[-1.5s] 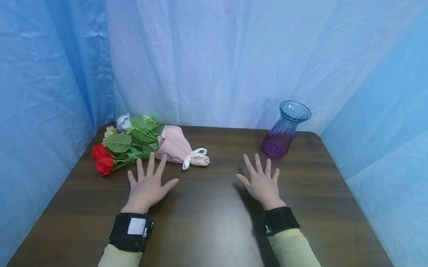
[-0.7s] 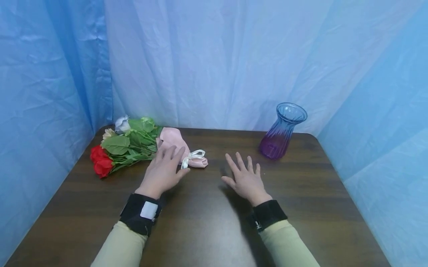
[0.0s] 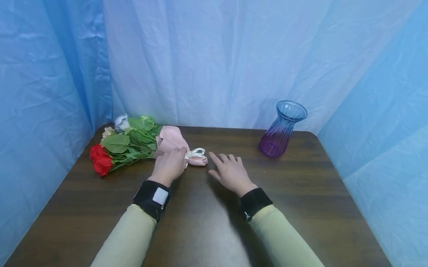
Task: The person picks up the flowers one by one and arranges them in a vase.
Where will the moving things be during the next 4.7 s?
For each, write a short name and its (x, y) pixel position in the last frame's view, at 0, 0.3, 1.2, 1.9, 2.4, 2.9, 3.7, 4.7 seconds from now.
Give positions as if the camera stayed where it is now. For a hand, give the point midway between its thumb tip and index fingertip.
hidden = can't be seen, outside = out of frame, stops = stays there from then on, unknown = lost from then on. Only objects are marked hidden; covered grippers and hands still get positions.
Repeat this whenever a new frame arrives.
left hand: (184, 158) (182, 158) (183, 159) (181, 160) (178, 160) (177, 166) (181, 168) (181, 158)
right hand: (207, 161) (204, 160) (196, 161) (198, 167) (198, 165) stops

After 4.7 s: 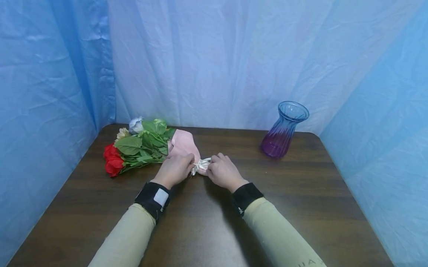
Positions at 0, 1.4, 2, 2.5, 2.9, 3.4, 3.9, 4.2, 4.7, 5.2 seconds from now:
left hand: (191, 165) (189, 163) (188, 170) (188, 173) (189, 173) (188, 173) (188, 174) (187, 175) stops

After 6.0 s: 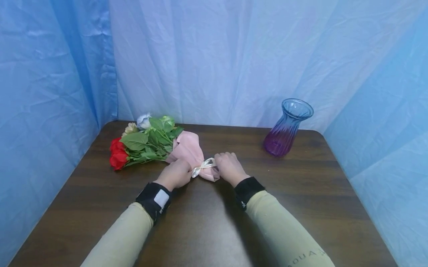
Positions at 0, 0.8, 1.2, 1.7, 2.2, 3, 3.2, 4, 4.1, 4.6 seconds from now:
left hand: (188, 175) (189, 176) (189, 176) (189, 177) (188, 176) (188, 176) (186, 177) (175, 179) (173, 179) (164, 180)
right hand: (216, 165) (221, 163) (224, 162) (226, 161) (235, 159) (237, 158) (241, 157) stops

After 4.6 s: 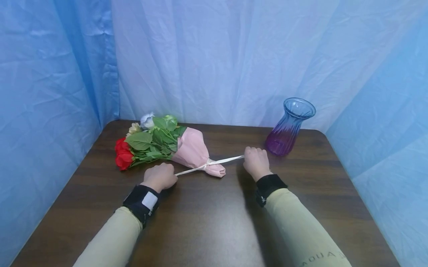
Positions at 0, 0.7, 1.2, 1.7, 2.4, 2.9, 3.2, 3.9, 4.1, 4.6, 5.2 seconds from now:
left hand: (170, 179) (162, 179) (157, 178) (153, 176) (146, 173) (143, 169) (157, 158) (192, 162) (197, 166) (201, 167) (203, 166)
right hand: (246, 158) (249, 156) (253, 156) (254, 155) (255, 157) (256, 155) (248, 149) (223, 155) (219, 158) (210, 162) (208, 163)

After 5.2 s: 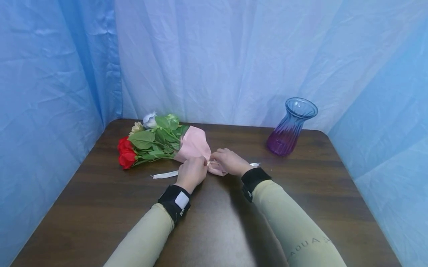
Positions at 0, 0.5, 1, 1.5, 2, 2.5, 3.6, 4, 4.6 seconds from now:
white ribbon: (209, 163) (209, 164) (211, 163) (211, 162) (210, 162) (212, 159) (217, 158) (216, 158) (211, 161)
right hand: (210, 163) (209, 164) (211, 161) (214, 157) (210, 159) (215, 155) (226, 152) (225, 152) (214, 158)

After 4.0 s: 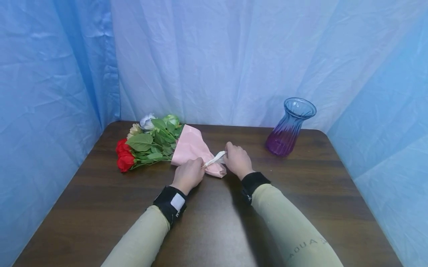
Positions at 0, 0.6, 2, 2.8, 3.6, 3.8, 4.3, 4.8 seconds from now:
white ribbon: (215, 159) (210, 162) (222, 153) (225, 155) (227, 154) (227, 154) (229, 155) (230, 158)
right hand: (224, 153) (212, 159) (235, 143) (241, 143) (246, 142) (248, 141) (258, 145) (261, 150)

